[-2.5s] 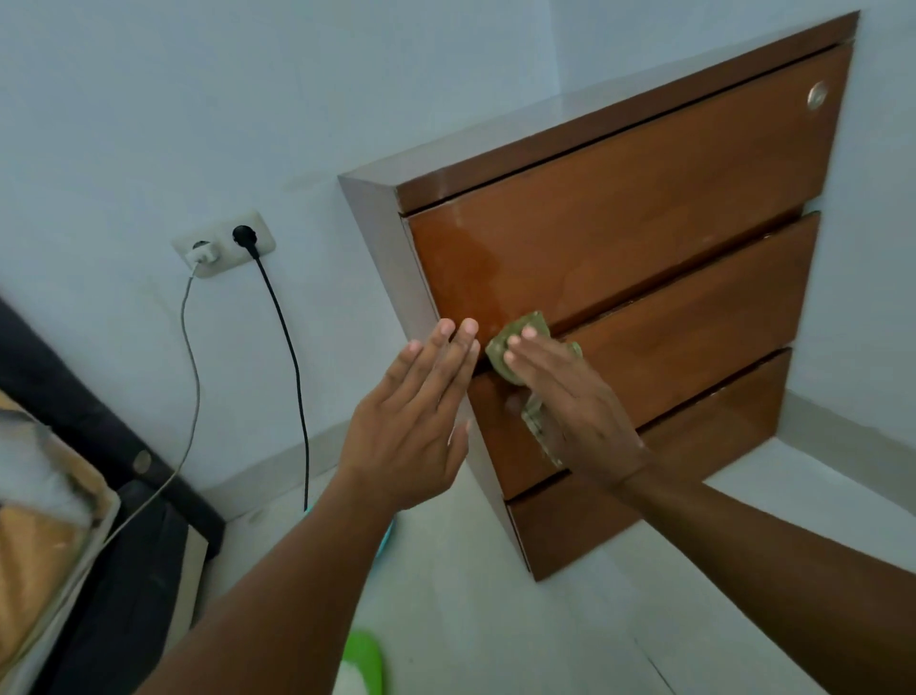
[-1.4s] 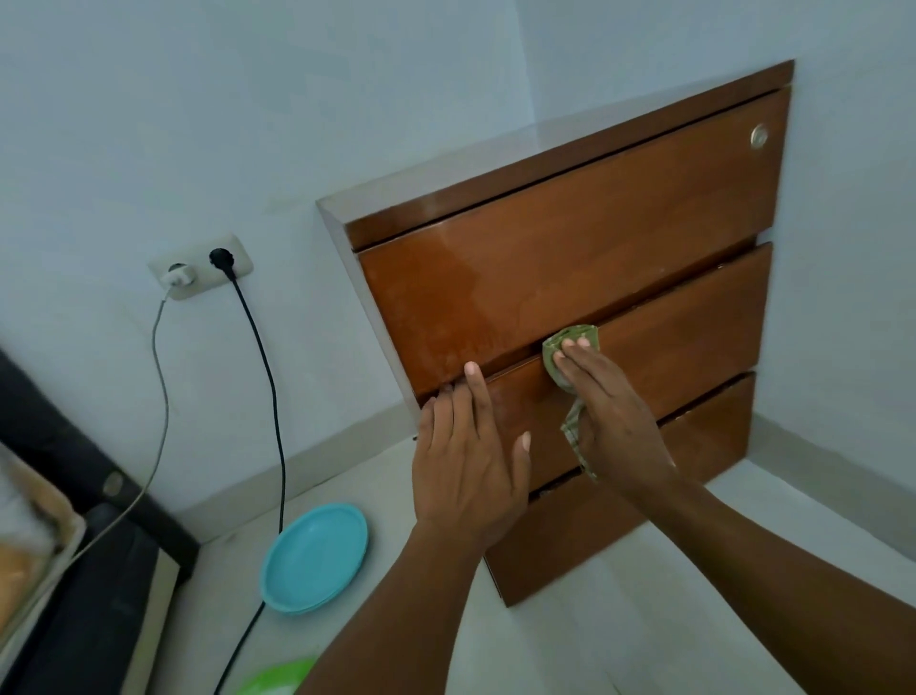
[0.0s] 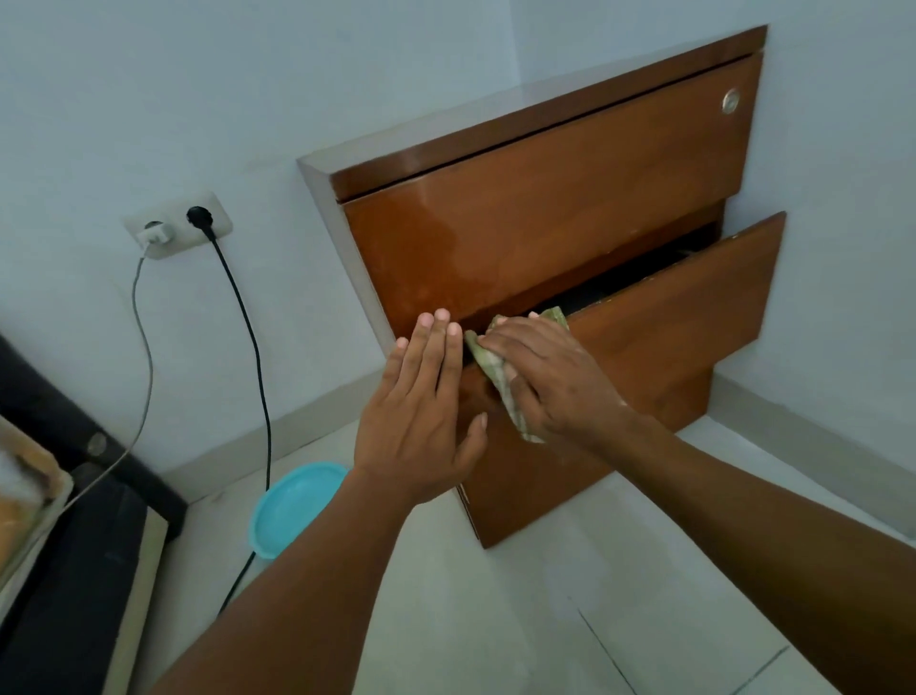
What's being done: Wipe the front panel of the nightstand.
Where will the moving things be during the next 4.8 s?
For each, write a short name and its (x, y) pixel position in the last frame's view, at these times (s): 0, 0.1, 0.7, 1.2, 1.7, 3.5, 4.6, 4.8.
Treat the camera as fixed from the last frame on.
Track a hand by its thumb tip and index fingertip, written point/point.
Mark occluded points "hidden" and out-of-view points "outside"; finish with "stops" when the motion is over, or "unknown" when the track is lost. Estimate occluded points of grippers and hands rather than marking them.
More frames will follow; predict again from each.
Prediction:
green checked cloth: (508, 365) (551, 342) (723, 249) (677, 272) (632, 313) (668, 342) (658, 353) (577, 352)
brown wooden drawer: (630, 351) (651, 335) (651, 335) (651, 335) (611, 337) (570, 338) stops
left hand: (483, 409)/(451, 331) (508, 403)/(484, 325) (572, 357)/(550, 267) (570, 365)/(549, 270) (542, 335)/(539, 267) (517, 337)/(534, 281) (528, 369)/(553, 318) (536, 379)/(563, 330)
right hand: (508, 369)/(484, 337) (557, 339)/(534, 315) (756, 228)/(727, 220) (681, 262)/(667, 256) (673, 300)/(658, 280) (675, 350)/(700, 331) (653, 372)/(679, 352) (550, 376)/(582, 349)

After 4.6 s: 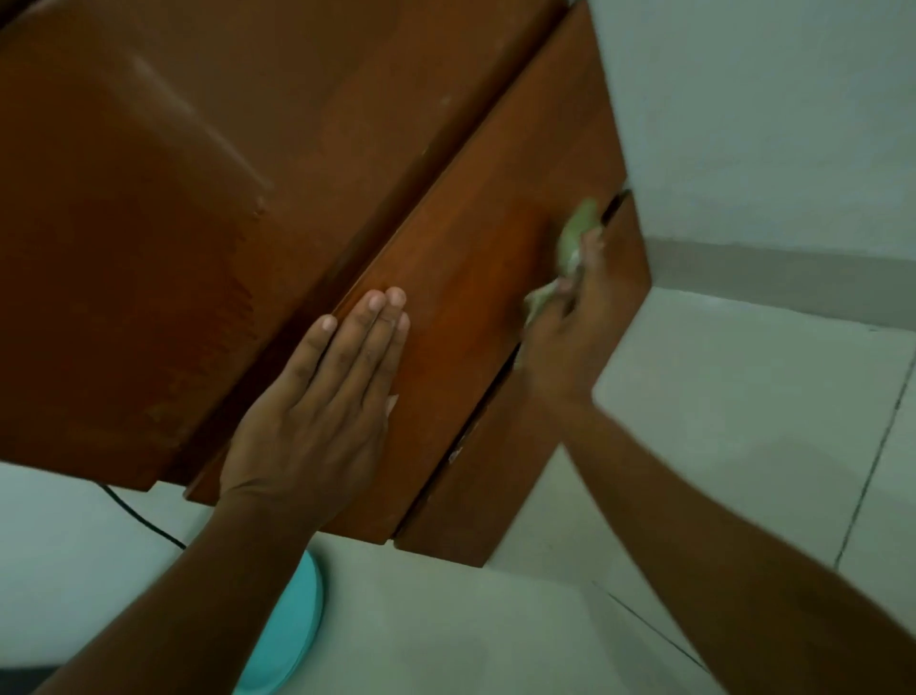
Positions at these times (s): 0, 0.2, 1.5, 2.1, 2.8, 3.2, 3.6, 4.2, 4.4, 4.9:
green checked cloth: (565, 258) (460, 311) (567, 191) (485, 133) (540, 225) (442, 314) (454, 309) (467, 315) stops
brown wooden drawer: (515, 416) (515, 416) (515, 416) (515, 416) (515, 416) (515, 416) (515, 416) (526, 432) (530, 441) (552, 440)
left hand: (391, 386)/(385, 296) (417, 383)/(418, 300) (388, 384)/(386, 297) (384, 386)/(382, 301) (420, 447)/(410, 363) (483, 556)/(440, 471) (500, 554)/(441, 491) (492, 516)/(407, 482) (503, 512)/(403, 473) (513, 505)/(400, 473)
right hand: (569, 288)/(590, 244) (439, 363)/(465, 303) (595, 170)/(610, 128) (494, 181)/(495, 119) (556, 225)/(548, 175) (449, 355)/(447, 271) (495, 355)/(456, 272) (486, 370)/(465, 280) (490, 364)/(463, 281) (517, 357)/(467, 278)

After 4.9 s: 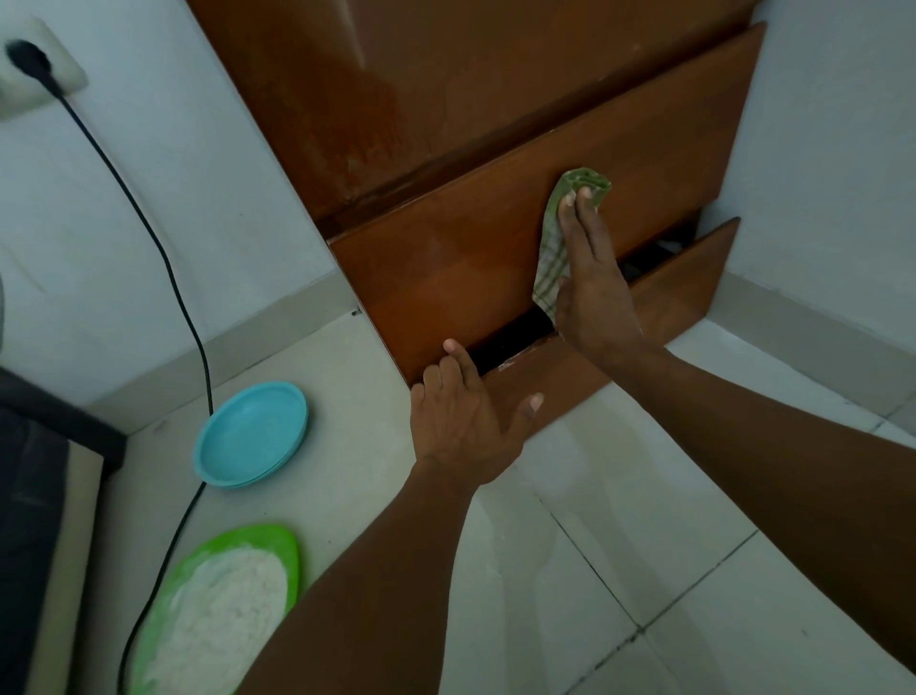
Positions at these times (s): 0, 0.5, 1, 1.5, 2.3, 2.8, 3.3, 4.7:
green checked cloth: (561, 236) (563, 241) (462, 390) (596, 309) (736, 225) (645, 354) (524, 346) (619, 306)
brown wooden drawer: (572, 365) (582, 369) (598, 352) (598, 352) (598, 352) (598, 352) (591, 313) (572, 333)
left hand: (530, 390)/(447, 336) (537, 400)/(451, 334) (481, 457)/(438, 398) (522, 420)/(506, 341) (580, 348)/(604, 294) (575, 336)/(603, 278) (542, 300)/(584, 242) (551, 295)/(590, 246)
right hand: (582, 284)/(578, 201) (581, 282)/(577, 203) (514, 441)/(460, 396) (597, 320)/(594, 305) (749, 257)/(744, 232) (647, 362)/(655, 330) (497, 367)/(524, 342) (607, 313)/(629, 313)

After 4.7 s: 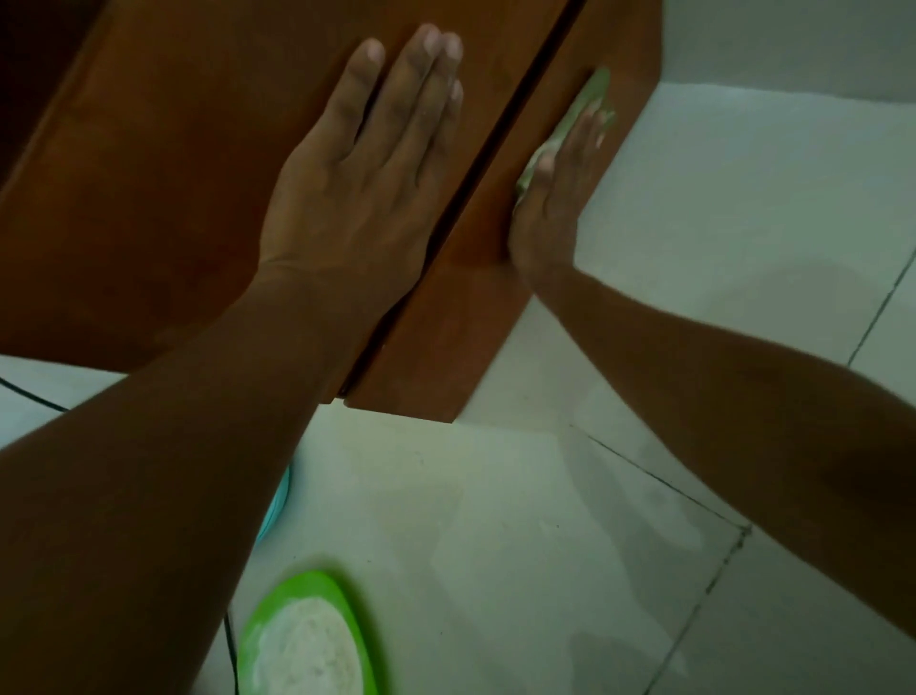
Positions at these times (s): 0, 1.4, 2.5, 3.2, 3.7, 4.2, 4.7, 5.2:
green checked cloth: (567, 132) (647, 100) (507, 223) (595, 214) outside hidden hidden hidden
left hand: (453, 182)/(475, 55) (454, 186)/(466, 59) (445, 169)/(456, 37) (466, 185)/(468, 60) (503, 76)/(417, 56) unknown
right hand: (555, 152)/(584, 134) (661, 97)/(674, 71) (496, 264)/(519, 208) (600, 185)/(584, 199) outside unknown

